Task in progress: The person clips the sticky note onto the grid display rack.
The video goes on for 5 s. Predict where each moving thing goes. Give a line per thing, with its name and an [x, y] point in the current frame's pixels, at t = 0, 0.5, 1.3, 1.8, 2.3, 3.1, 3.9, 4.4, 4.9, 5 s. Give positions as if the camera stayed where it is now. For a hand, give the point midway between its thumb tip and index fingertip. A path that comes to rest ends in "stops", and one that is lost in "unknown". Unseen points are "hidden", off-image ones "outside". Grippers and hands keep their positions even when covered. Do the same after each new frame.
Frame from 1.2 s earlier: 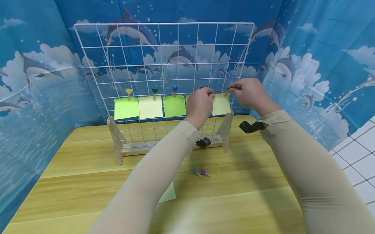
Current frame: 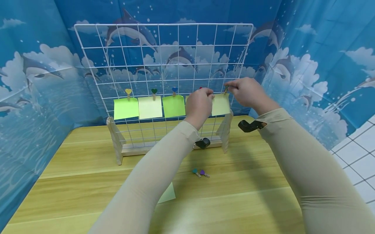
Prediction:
left hand: [220, 94] [220, 94] [219, 93] [219, 91] [220, 91] [198, 129] [167, 155] [161, 163] [157, 167] [157, 168]
right hand: [231, 86] [233, 86] [232, 86] [232, 86] [232, 85] [228, 108] [207, 150] [204, 155] [203, 160] [204, 160]

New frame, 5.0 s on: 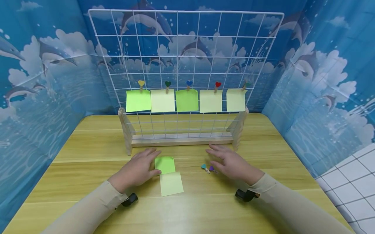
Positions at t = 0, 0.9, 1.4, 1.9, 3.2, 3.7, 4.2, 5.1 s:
left hand: [167, 161] [164, 165] [164, 167] [165, 165] [166, 163] [165, 164] [165, 162] [164, 151]
right hand: [214, 157] [213, 164] [214, 167] [217, 167] stops

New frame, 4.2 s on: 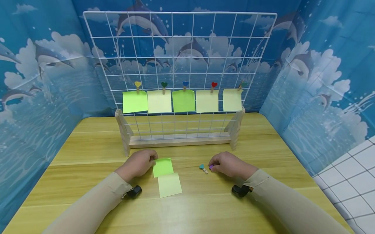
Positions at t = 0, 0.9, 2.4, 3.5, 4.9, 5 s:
bright green sticky note: [163, 167] [162, 159] [164, 136] [166, 132] stops
left hand: [162, 162] [162, 152] [164, 130] [166, 123] stops

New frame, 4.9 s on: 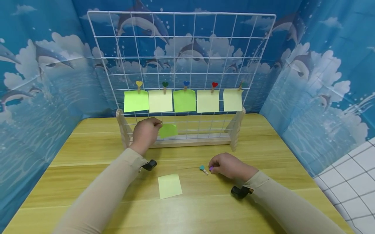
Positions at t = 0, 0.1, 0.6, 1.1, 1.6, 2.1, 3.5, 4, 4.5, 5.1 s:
wooden clip with purple heart: [212, 169] [212, 169] [208, 152] [192, 141] [180, 130] [171, 124] stops
right hand: [216, 171] [215, 171] [210, 153] [197, 141] [183, 130] [176, 124] stops

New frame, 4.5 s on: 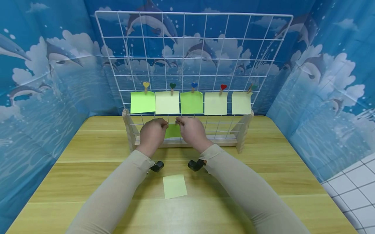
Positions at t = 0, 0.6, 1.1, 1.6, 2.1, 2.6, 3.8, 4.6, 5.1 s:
left hand: [174, 125] [173, 125] [173, 125] [173, 125] [173, 126] [176, 127] [178, 141] [178, 155] [179, 164]
right hand: [183, 121] [182, 121] [184, 124] [190, 128] [194, 131] [198, 132] [204, 139] [208, 148] [210, 153]

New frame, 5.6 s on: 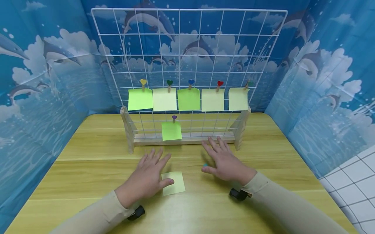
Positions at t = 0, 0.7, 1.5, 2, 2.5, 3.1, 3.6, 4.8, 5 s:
pale yellow sticky note: [173, 183] [173, 183] [173, 183] [173, 183] [173, 183] [173, 183] [173, 183] [181, 166] [185, 160]
wooden clip with teal heart: [206, 165] [206, 165] [206, 165] [206, 165] [207, 168] [209, 169] [211, 169] stops
left hand: [178, 167] [178, 174] [176, 178] [174, 182] [174, 182] [174, 181] [174, 180] [181, 160] [185, 152]
right hand: [207, 155] [209, 160] [211, 163] [211, 165] [212, 169] [214, 170] [217, 170] stops

